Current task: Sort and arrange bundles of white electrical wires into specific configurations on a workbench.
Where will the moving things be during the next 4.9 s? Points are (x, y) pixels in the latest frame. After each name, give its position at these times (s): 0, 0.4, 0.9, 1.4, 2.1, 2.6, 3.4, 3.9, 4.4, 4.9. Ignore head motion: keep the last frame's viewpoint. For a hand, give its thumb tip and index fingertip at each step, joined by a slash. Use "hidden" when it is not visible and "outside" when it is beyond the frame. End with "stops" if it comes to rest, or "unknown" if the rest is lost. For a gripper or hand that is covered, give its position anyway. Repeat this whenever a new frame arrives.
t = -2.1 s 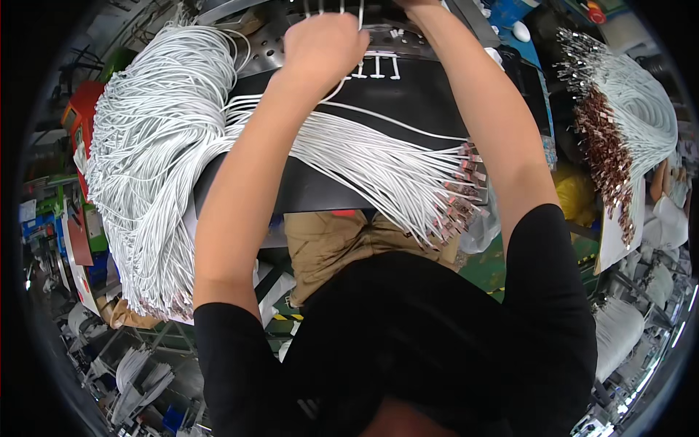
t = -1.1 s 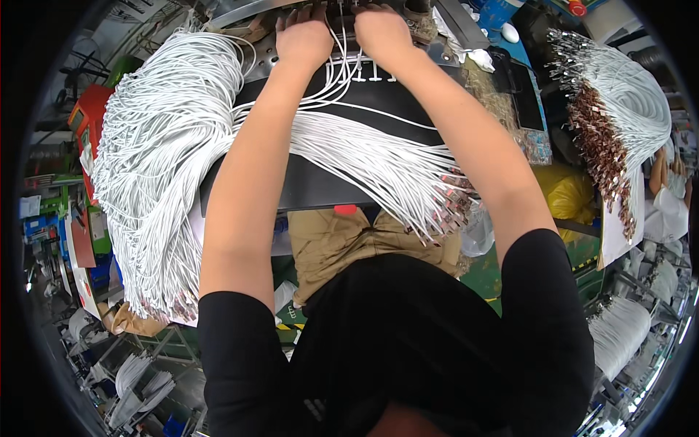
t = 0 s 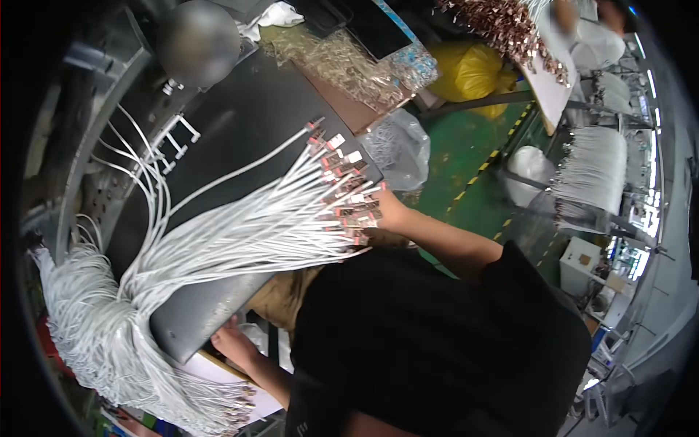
bunch of four white cables: hidden hidden hidden hidden (224, 222) (139, 229) (228, 303) (200, 228) (213, 224) (218, 221)
metal jig bar: hidden hidden hidden hidden hidden (188, 108) (188, 108) (182, 113) (190, 122) (196, 134)
white plastic runner: (173, 145) (173, 145) (165, 151) (405, 121) hidden hidden hidden hidden hidden hidden
left hand: (210, 321)/(215, 314) (217, 318)/(227, 312) (280, 237)/(252, 213) (198, 228)/(174, 200) (195, 233)/(188, 235) (114, 247)/(116, 247) (224, 191)/(242, 193) (191, 155)/(201, 150) (211, 151)/(221, 154) (213, 154)/(220, 161)
right hand: (348, 217)/(347, 202) (343, 225)/(344, 204) (193, 194)/(176, 174) (404, 112)/(400, 119) (251, 186)/(224, 147) (237, 148)/(224, 126) (177, 169)/(159, 160) (204, 117)/(193, 107) (206, 122)/(200, 113) (218, 137)/(209, 122)

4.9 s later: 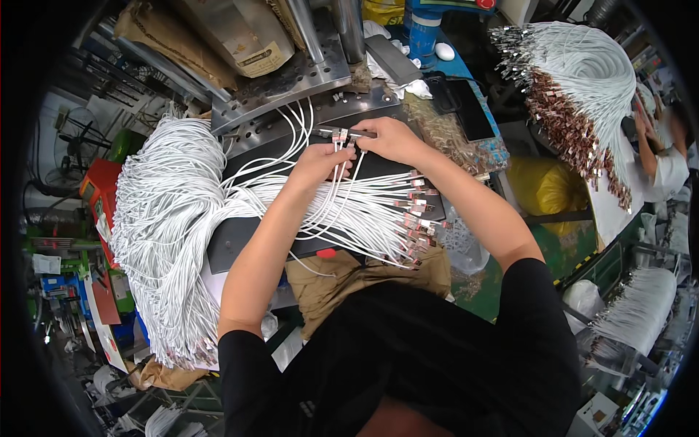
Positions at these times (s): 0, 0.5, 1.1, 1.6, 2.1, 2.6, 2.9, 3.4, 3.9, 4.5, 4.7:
bunch of four white cables: (299, 127) (299, 127) (299, 127) (299, 127) (294, 127) (263, 121) (189, 186) hidden hidden hidden hidden
bunch of four white cables: (339, 180) (343, 177) (338, 176) (343, 181) (348, 184) (348, 184) (348, 184) (348, 184) (294, 125) (302, 131) (305, 127)
metal jig bar: (347, 132) (348, 132) (352, 122) (349, 133) (344, 146) (344, 146) (344, 146) (344, 146) (287, 84) hidden hidden
left hand: (352, 150)/(352, 158) (348, 150)/(344, 155) (329, 141)/(336, 151) (337, 148)/(347, 160) (273, 96)/(286, 103) (277, 128)/(281, 136) (139, 180)/(154, 175) (331, 205)/(325, 192) (324, 157)/(312, 165) (282, 95)/(277, 83) (281, 93)/(276, 74)
right hand: (358, 144)/(356, 133) (360, 153)/(363, 140) (362, 139)/(364, 130) (364, 152)/(364, 140) (342, 98)/(342, 84) (293, 56)/(308, 42) (302, 49)/(311, 45) (376, 126)/(377, 112) (315, 70)/(315, 63) (293, 90)/(294, 72) (291, 89)/(294, 73)

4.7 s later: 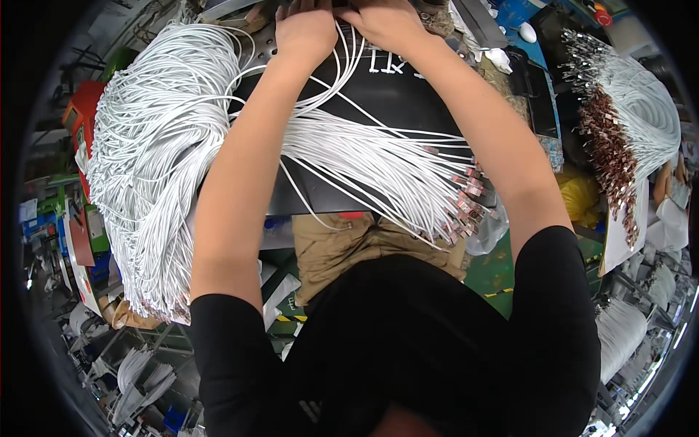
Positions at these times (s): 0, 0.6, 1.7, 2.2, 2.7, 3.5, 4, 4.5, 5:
bunch of four white cables: (348, 57) (349, 51) (349, 51) (349, 51) (293, 47) (343, 51) stops
bunch of four white cables: hidden hidden hidden hidden hidden (361, 104) (362, 102) (369, 108) (405, 95)
white plastic runner: (391, 64) (391, 64) (391, 64) (391, 64) (526, 223) hidden hidden hidden hidden
left hand: (327, 12)/outside (313, 219)/(332, 217) (285, 214)/(296, 212) (366, 211)/(367, 201) (322, 93)/(302, 66) (344, 126)/(336, 123) (332, 116)/(315, 125) (331, 108)/(327, 112) (388, 99)/(368, 107)
right hand: (347, 8)/outside (560, 129)/(544, 131) (443, 222)/(441, 209) (484, 140)/(471, 130) (538, 196)/(525, 201) (391, 120)/(395, 108) (394, 113)/(398, 103) (416, 100)/(417, 86) (444, 110)/(443, 102)

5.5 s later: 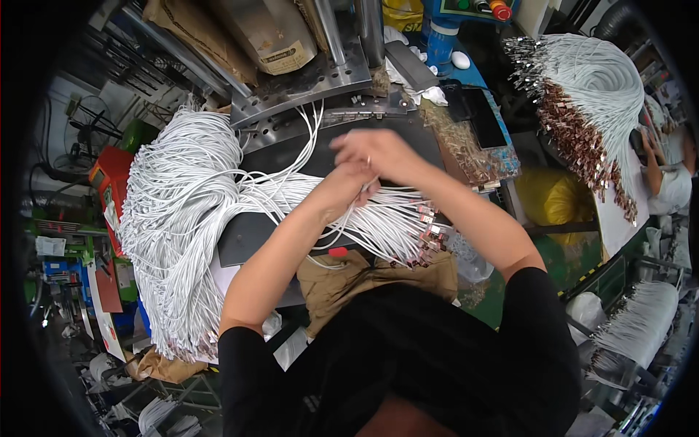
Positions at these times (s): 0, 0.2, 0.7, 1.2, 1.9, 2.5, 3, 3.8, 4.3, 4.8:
bunch of four white cables: (311, 129) (311, 129) (311, 129) (311, 129) (311, 129) (311, 129) (311, 129) (311, 129) (295, 111) hidden
bunch of four white cables: (352, 208) (345, 173) (353, 180) (353, 180) (356, 181) (360, 182) (359, 180) (366, 181) stops
metal jig bar: (360, 114) (359, 113) (366, 119) (370, 114) (366, 125) (365, 132) (367, 132) (365, 144) stops
left hand: (374, 164)/(380, 175) (352, 131)/(361, 138) (371, 150)/(372, 152) (365, 141)/(372, 148) (369, 144)/(374, 151) (365, 143)/(368, 153) (354, 147)/(360, 160) (343, 150)/(331, 160) (296, 126)/(307, 135) (353, 205)/(353, 197)
right hand: (358, 138)/(348, 132) (382, 124)/(379, 106) (381, 125)/(371, 128) (384, 129)/(378, 122) (381, 137)/(377, 130) (376, 149)/(375, 135) (379, 150)/(378, 138) (372, 106)/(376, 95) (321, 60)/(320, 54) (383, 122)/(378, 108)

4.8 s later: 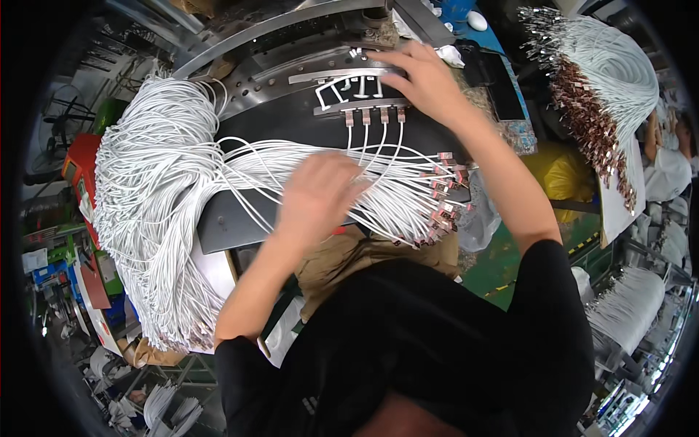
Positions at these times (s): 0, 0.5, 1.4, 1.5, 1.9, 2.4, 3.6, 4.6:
bunch of four white cables: (374, 147) (297, 89) (305, 84) (311, 79) (300, 79) (311, 87) stops
metal jig bar: (363, 105) (291, 41) hidden hidden hidden hidden hidden hidden
metal jig bar: (339, 74) hidden hidden hidden hidden hidden (365, 75) (365, 75)
left hand: (355, 177)/(356, 168) (335, 130)/(322, 136) (284, 47)/(277, 27) (296, 45)/(289, 21) (279, 58)/(269, 49) (262, 244)/(277, 248) (245, 228)/(233, 207) (379, 139)/(364, 135)
right hand: (390, 79)/(385, 63) (326, 27)/(322, 21) (295, 49)/(297, 21) (313, 37)/(314, 16) (320, 55)/(322, 41) (441, 238)/(436, 226) (487, 168)/(479, 176) (484, 168)/(505, 133)

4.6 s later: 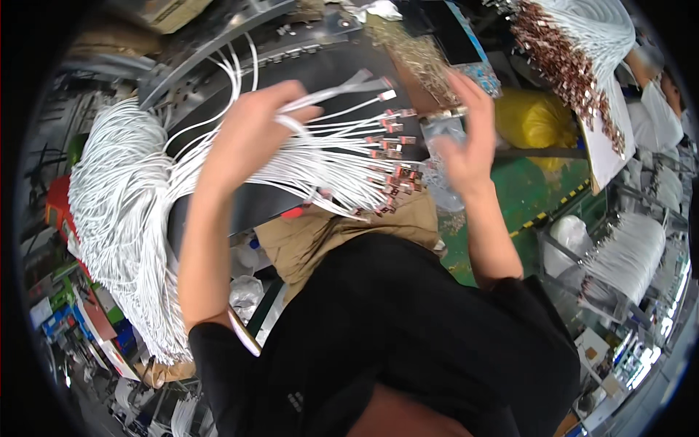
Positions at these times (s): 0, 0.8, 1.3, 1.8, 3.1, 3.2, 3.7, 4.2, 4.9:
bunch of four white cables: (317, 101) (317, 122) (283, 102) (288, 185) (292, 142) (290, 143) (290, 135) (295, 137) (300, 139)
metal jig bar: (295, 54) (295, 54) (295, 54) (295, 54) (301, 62) (297, 68) (303, 60) (297, 77) (299, 81)
left hand: (310, 113)/(297, 112) (300, 156)/(294, 162) (244, 133)/(244, 143) (317, 111)/(329, 117) (296, 93)/(307, 100) (296, 97)/(306, 105) (288, 94)/(295, 105) (302, 93)/(302, 106) (287, 99)/(292, 112)
right hand: (434, 120)/(451, 77) (353, 97)/(341, 91) (352, 75)/(343, 62) (299, 89)/(289, 87) (317, 69)/(308, 63) (315, 75)/(305, 68) (314, 77)/(314, 67) (315, 93)/(314, 78) (317, 97)/(318, 78)

